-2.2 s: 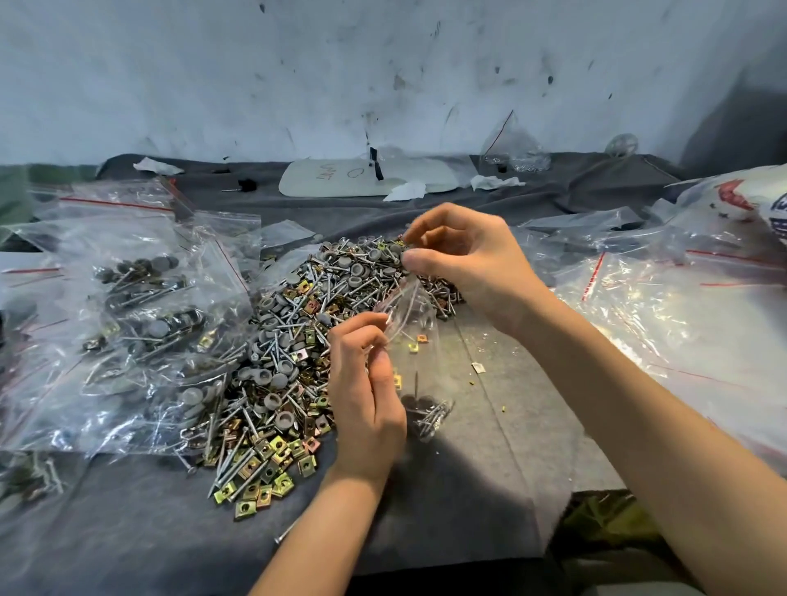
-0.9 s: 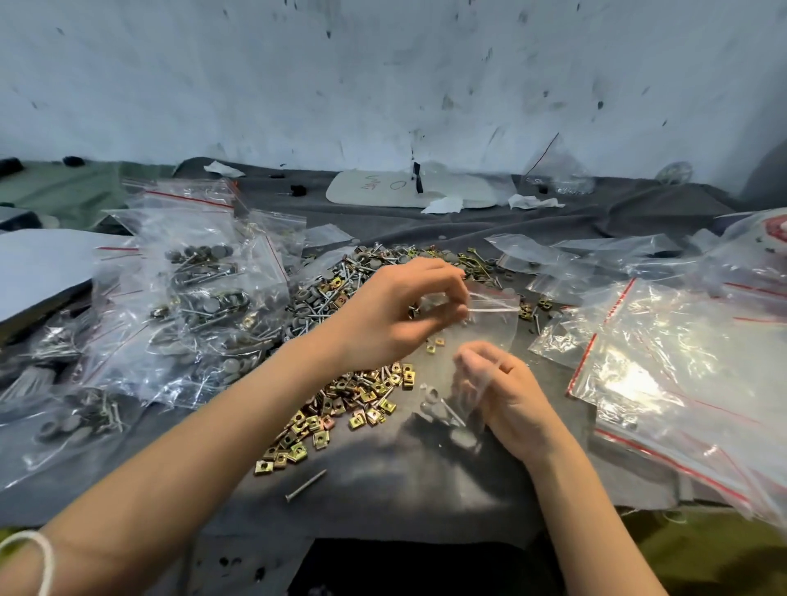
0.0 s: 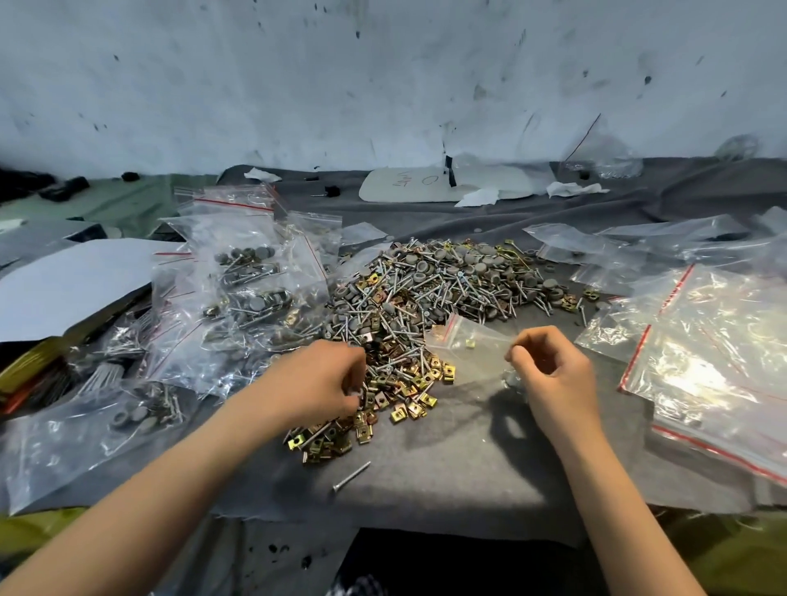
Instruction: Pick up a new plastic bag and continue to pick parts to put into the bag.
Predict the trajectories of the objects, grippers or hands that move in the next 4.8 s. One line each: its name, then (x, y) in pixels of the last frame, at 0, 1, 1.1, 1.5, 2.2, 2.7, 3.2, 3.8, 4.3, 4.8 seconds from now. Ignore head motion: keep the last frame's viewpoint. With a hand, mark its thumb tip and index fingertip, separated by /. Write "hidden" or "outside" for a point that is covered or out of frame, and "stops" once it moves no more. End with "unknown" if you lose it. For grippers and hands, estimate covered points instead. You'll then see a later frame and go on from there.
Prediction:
small clear zip bag with screws and parts: (478, 356) (481, 353) (480, 354) (478, 357) (478, 357) (474, 356) (473, 356) (481, 364) (461, 349) (469, 350)
left hand: (360, 392)/(363, 382) (372, 329)/(376, 314) (369, 365)/(370, 348) (348, 355)/(354, 338) (451, 305)/(448, 302) (359, 354)/(351, 339) (371, 343)/(366, 337) (444, 325)/(460, 344) (434, 312)/(487, 290) (434, 310)/(493, 290)
right hand: (509, 351)/(509, 351) (507, 345)/(512, 348) (506, 344)/(511, 348) (502, 347)/(508, 349) (503, 348)/(507, 350) (502, 348)/(506, 349) (503, 347)/(507, 350) (501, 348)/(504, 350) (493, 348)/(489, 319) (494, 350)/(492, 350)

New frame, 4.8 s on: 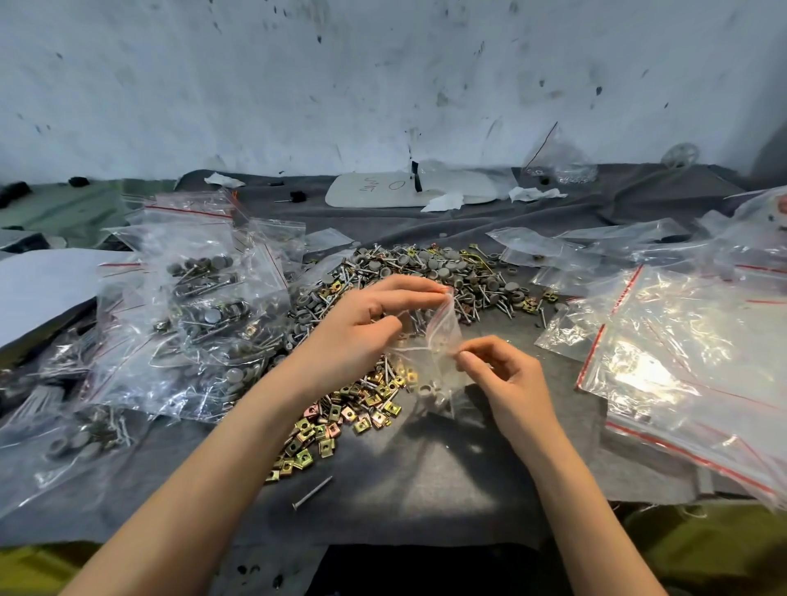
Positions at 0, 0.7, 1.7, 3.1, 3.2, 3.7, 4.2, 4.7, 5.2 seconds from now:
small clear zip bag with screws and parts: (429, 358) (459, 358) (459, 360) (453, 351) stops
brass square clip nut: hidden hidden (414, 333) (438, 381) (439, 382) (439, 379) (449, 382) (452, 381) (450, 389)
left hand: (392, 319)/(449, 297) (396, 371)/(400, 356) (409, 351)/(413, 325) (435, 391)/(427, 376) (432, 391)/(426, 372) (434, 394)/(423, 366) (446, 391)/(452, 345) (456, 395)/(453, 335) (442, 404)/(455, 353)
right hand: (455, 356)/(452, 356) (489, 339)/(491, 343) (487, 340)/(486, 345) (430, 399)/(442, 392) (433, 396)/(446, 391) (433, 393)/(442, 379) (450, 394)/(447, 377) (454, 377)/(447, 367) (459, 390)/(442, 384)

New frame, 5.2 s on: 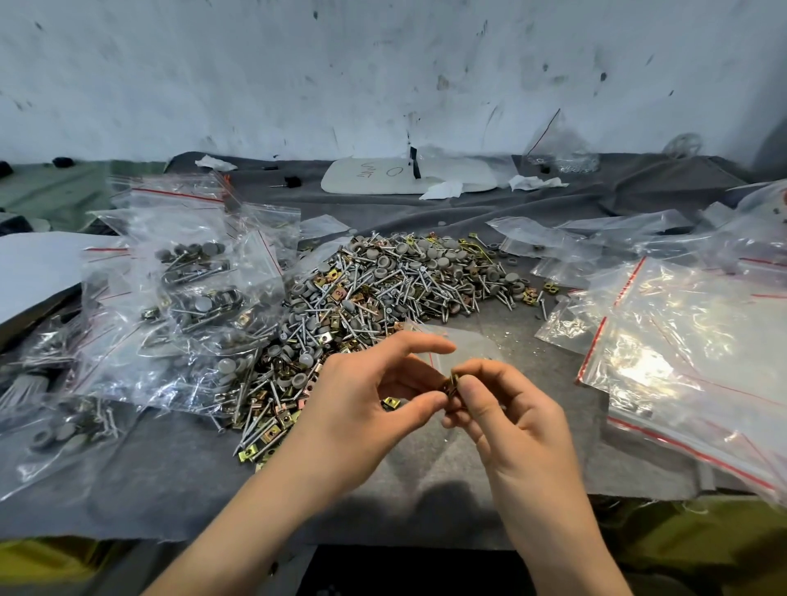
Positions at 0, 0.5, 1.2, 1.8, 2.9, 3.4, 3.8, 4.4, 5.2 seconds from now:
brass square clip nut: (453, 385) (445, 392) (454, 383) (448, 395) (454, 456) (533, 393) (540, 372) (459, 392) hidden
brass square clip nut: hidden hidden hidden hidden (439, 456) (383, 377) (429, 352) (457, 369) (457, 369)
left hand: (443, 399)/(458, 347) (432, 397)/(455, 374) (439, 394)/(453, 375) (430, 397)/(444, 383) (430, 455)/(431, 442) (373, 382)/(373, 375) (437, 360)/(429, 353) (460, 396)/(460, 383) (391, 410)/(404, 393)
right hand: (462, 385)/(444, 379) (453, 388)/(442, 383) (465, 382)/(449, 377) (441, 413)/(438, 400) (459, 470)/(457, 464) (532, 396)/(521, 392) (541, 385)/(535, 372) (503, 406)/(464, 399) (513, 384)/(498, 374)

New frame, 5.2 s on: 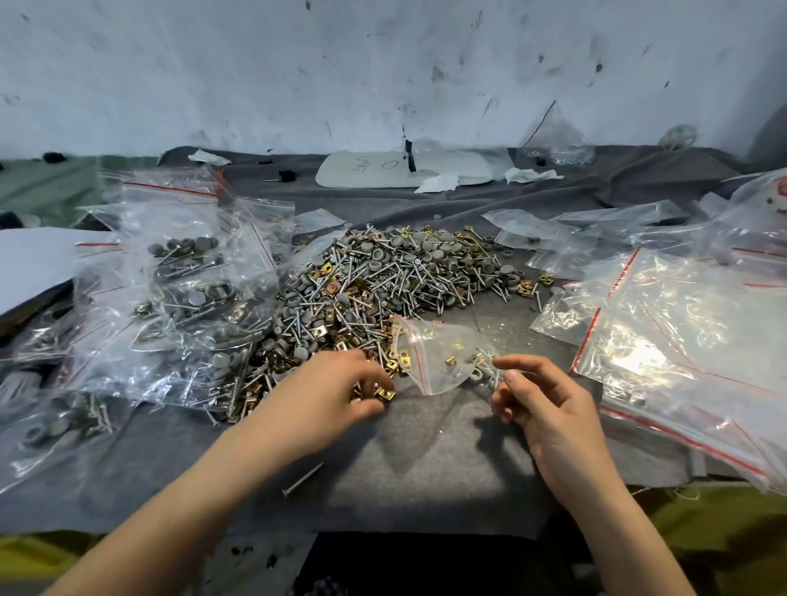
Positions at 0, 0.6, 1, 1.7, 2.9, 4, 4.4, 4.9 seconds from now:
left hand: (386, 402)/(399, 385) (392, 395)/(394, 378) (387, 387)/(387, 380) (405, 343)/(402, 325) (374, 322)/(388, 321) (409, 350)/(411, 338) (413, 351)/(414, 340) (406, 355)/(420, 344)
right hand: (507, 374)/(492, 365) (505, 378)/(489, 370) (508, 379)/(489, 373) (503, 380)/(487, 378) stops

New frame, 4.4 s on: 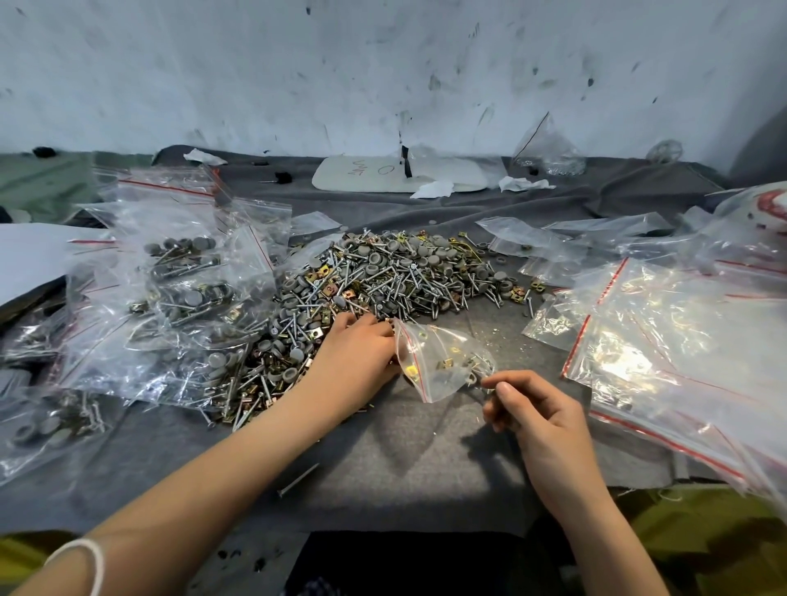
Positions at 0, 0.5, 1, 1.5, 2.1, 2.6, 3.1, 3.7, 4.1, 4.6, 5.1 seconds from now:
small clear zip bag with screws and parts: (444, 361) (445, 363) (444, 370) (453, 382) (448, 379) (447, 380) (446, 380) (459, 375) (464, 374) (462, 366) (471, 324)
left hand: (409, 354)/(409, 343) (401, 359)/(415, 348) (381, 340)/(398, 324) (404, 388)/(410, 377) (378, 337)/(384, 326) (395, 367)/(407, 347) (381, 351)/(379, 346) (439, 378)/(429, 364) (431, 361)/(444, 351) (420, 357)/(426, 347) (428, 290)/(435, 276)
right hand: (496, 387)/(480, 387) (494, 386)/(480, 386) (495, 386)/(480, 386) (495, 385)/(480, 388) (494, 385)/(480, 385) (493, 387)/(480, 384) (494, 387)/(480, 385) (492, 387)/(478, 384) (488, 391)/(493, 372) (501, 372)/(506, 367) (509, 294)/(516, 285)

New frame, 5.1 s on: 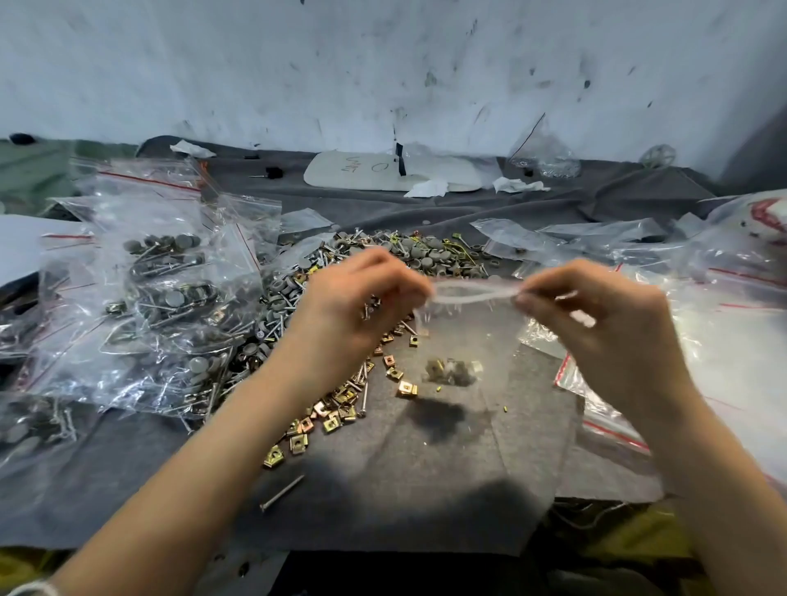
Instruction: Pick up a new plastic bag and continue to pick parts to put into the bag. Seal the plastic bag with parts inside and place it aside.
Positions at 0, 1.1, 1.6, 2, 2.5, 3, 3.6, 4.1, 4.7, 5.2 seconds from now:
small clear zip bag with screws and parts: (465, 334) (461, 364) (460, 371) (462, 374) (463, 377) (465, 373) (462, 374) (445, 359) (146, 272) hidden
left hand: (421, 297)/(428, 283) (462, 327)/(469, 265) (462, 341)/(468, 246) (459, 337)/(452, 344) (464, 348)/(453, 355) (470, 335)/(457, 350) (469, 341)/(449, 357) (424, 315)/(410, 338) (288, 206)/(228, 103) (483, 385)/(496, 371)
right hand: (505, 304)/(513, 294) (460, 331)/(464, 323) (462, 349)/(470, 344) (468, 353)/(479, 350) (476, 354)/(482, 360) (483, 342)/(481, 349) (494, 328)/(475, 327) (513, 319)/(492, 328) (481, 354)/(474, 374) (552, 313)/(551, 306)

